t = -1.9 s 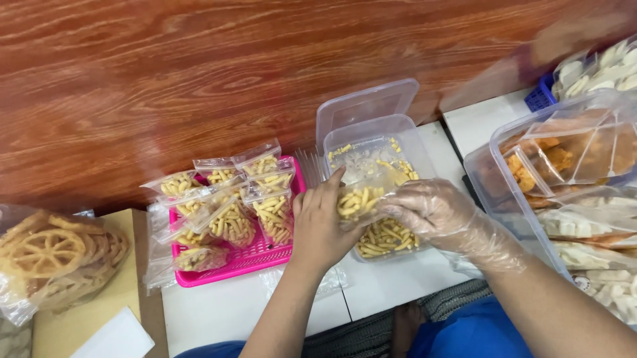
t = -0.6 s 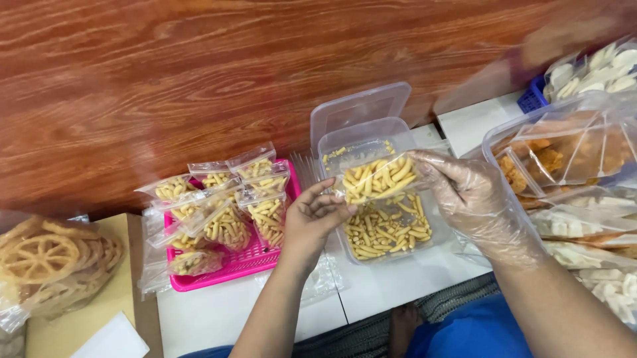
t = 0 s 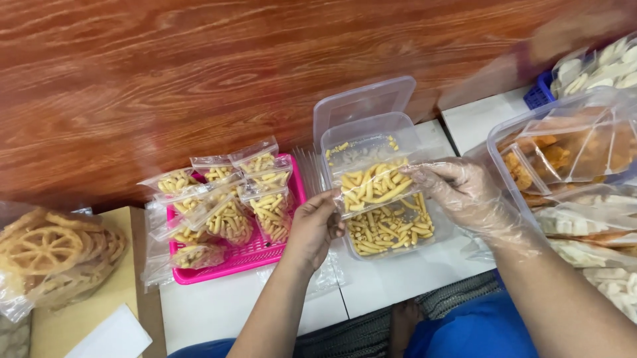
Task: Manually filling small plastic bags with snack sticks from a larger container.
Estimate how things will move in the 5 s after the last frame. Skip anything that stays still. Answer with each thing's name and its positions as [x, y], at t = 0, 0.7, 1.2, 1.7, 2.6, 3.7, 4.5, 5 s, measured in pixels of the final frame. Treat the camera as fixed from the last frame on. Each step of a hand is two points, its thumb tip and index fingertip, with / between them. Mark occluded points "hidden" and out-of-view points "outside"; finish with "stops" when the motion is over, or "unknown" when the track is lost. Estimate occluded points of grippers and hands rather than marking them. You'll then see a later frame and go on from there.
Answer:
small clear zip bag of snack sticks: [376, 185] [377, 189] [388, 192] [385, 191] [375, 203] [360, 209] [345, 204] [344, 206]
left hand: [337, 200]/[341, 194] [335, 193]/[345, 191] [352, 222]/[351, 182] [347, 219]/[345, 183] [370, 238]/[353, 184] [367, 239]/[361, 181] [356, 222]/[345, 176] [360, 223]/[347, 173]
right hand: [416, 173]/[408, 168] [425, 178]/[412, 168] [441, 169]/[429, 159] [435, 176]/[422, 169] [417, 202]/[401, 186] [368, 233]/[347, 218] [387, 213]/[380, 190] [375, 236]/[364, 214]

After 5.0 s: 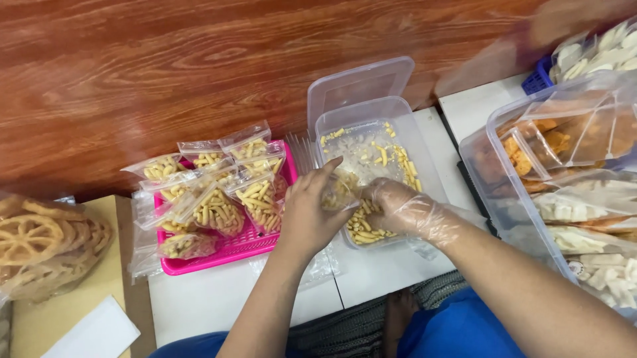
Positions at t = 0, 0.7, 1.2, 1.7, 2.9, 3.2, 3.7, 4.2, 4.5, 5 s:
small clear zip bag of snack sticks: [338, 193] [336, 204] [348, 214] [344, 218] [362, 206] [364, 206] stops
left hand: [355, 211]/[341, 158] [354, 225]/[337, 173] [362, 236]/[347, 185] [362, 241]/[342, 186] [387, 218]/[363, 166] [388, 220]/[366, 167] [390, 221]/[376, 168] [379, 227]/[370, 160] [380, 226]/[371, 166] [384, 232]/[363, 154]
right hand: [370, 225]/[359, 202] [389, 229]/[381, 212] [376, 229]/[369, 214] [372, 208]/[368, 195] [380, 199]/[378, 187] [384, 207]/[384, 193] [388, 222]/[381, 208] [386, 211]/[377, 202] [377, 223]/[372, 198] [373, 211]/[366, 207]

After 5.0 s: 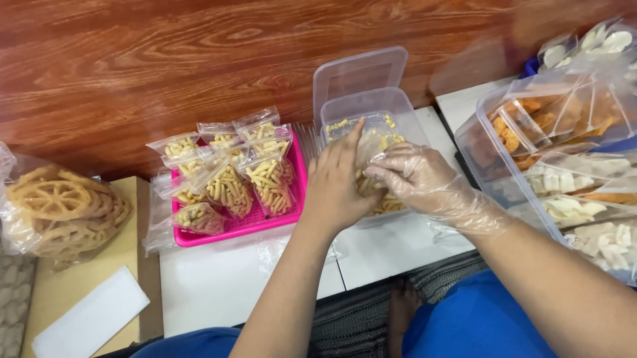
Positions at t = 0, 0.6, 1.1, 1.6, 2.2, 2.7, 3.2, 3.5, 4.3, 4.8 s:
small clear zip bag of snack sticks: [366, 169] [366, 173] [366, 170] [360, 171] [339, 169] [338, 169] [344, 167] [351, 168] [368, 170] [371, 175]
pinch of yellow snack sticks: hidden hidden hidden hidden hidden hidden [381, 177] [390, 162] [385, 161] hidden
left hand: [381, 196]/[361, 119] [380, 195]/[365, 138] [372, 189]/[362, 142] [369, 196]/[362, 147] [355, 185]/[334, 155] [354, 188]/[330, 155] [356, 188]/[339, 139] [367, 192]/[350, 142] [390, 186]/[369, 139] [396, 193]/[381, 146]
right hand: [371, 170]/[364, 167] [379, 182]/[375, 164] [383, 183]/[379, 162] [367, 187]/[360, 186] [371, 195]/[353, 169] [357, 200]/[350, 190] [382, 189]/[376, 182] [393, 170]/[389, 156] [398, 164]/[386, 148] [380, 173]/[376, 165]

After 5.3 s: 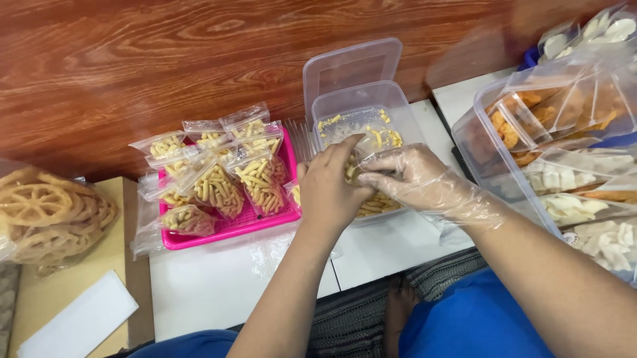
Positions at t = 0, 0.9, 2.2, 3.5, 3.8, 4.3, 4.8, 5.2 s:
small clear zip bag of snack sticks: [353, 169] [343, 188] [347, 161] [341, 164] [340, 166] [343, 165] [354, 169] [356, 172]
pinch of yellow snack sticks: hidden hidden hidden hidden [372, 185] [386, 154] [372, 154] hidden
left hand: [371, 191]/[360, 137] [353, 154]/[363, 150] [367, 185]/[342, 123] [354, 183]/[329, 142] [354, 183]/[329, 141] [360, 186]/[339, 131] [372, 193]/[358, 136] [379, 193]/[366, 134]
right hand: [364, 179]/[358, 171] [374, 175]/[358, 173] [364, 167]/[358, 163] [367, 205]/[355, 191] [375, 198]/[364, 188] [386, 164]/[382, 148] [371, 161]/[366, 145] [369, 166]/[368, 151]

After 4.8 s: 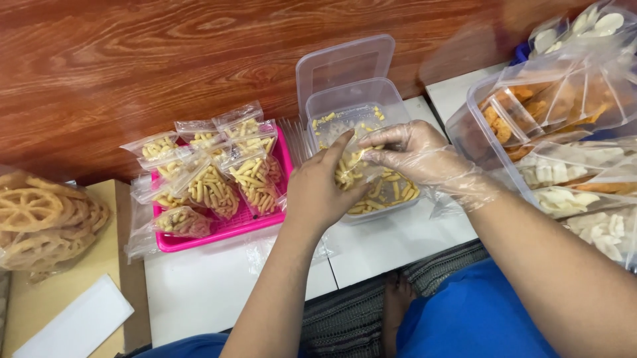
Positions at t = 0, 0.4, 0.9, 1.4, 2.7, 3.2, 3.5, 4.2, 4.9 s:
small clear zip bag of snack sticks: [349, 167] [351, 170] [345, 163] [338, 177] [343, 174] [348, 167] [344, 169] [334, 164] [333, 166]
left hand: [368, 190]/[352, 134] [375, 190]/[360, 132] [373, 181]/[343, 128] [335, 144]/[347, 135] [337, 144]/[349, 135] [369, 193]/[334, 108] [355, 186]/[342, 123] [356, 179]/[330, 129] [355, 179]/[330, 130]
right hand: [365, 159]/[360, 142] [364, 164]/[363, 148] [367, 165]/[359, 158] [365, 164]/[357, 150] [367, 166]/[357, 158] [364, 162]/[359, 156] [353, 169]/[342, 164] [372, 209]/[353, 189] [351, 215]/[350, 197]

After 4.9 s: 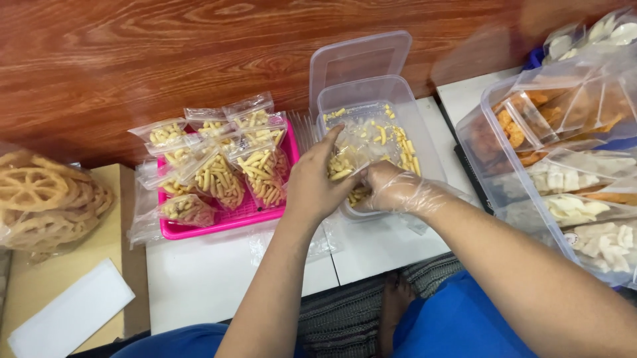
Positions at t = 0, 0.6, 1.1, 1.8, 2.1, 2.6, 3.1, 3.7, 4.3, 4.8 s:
small clear zip bag of snack sticks: [344, 161] [340, 160] [353, 165] [355, 161] [354, 160] [353, 153] [345, 152] [339, 158] [343, 171] [342, 181]
pinch of yellow snack sticks: hidden [380, 172] [382, 143] [385, 145] [366, 142] hidden hidden hidden hidden hidden
left hand: [366, 176]/[344, 125] [366, 180]/[340, 125] [374, 182]/[348, 130] [376, 177]/[345, 131] [373, 175]/[342, 130] [380, 170]/[340, 125] [371, 182]/[336, 118] [329, 139]/[344, 125] [339, 138]/[350, 117] [346, 139]/[359, 128]
right hand: [358, 212]/[357, 194] [370, 181]/[365, 176] [380, 142]/[380, 127] [370, 141]/[369, 127] [365, 137]/[356, 114] [367, 135]/[364, 89] [362, 162]/[351, 162] [358, 158]/[352, 136] [354, 170]/[341, 132] [350, 178]/[342, 131]

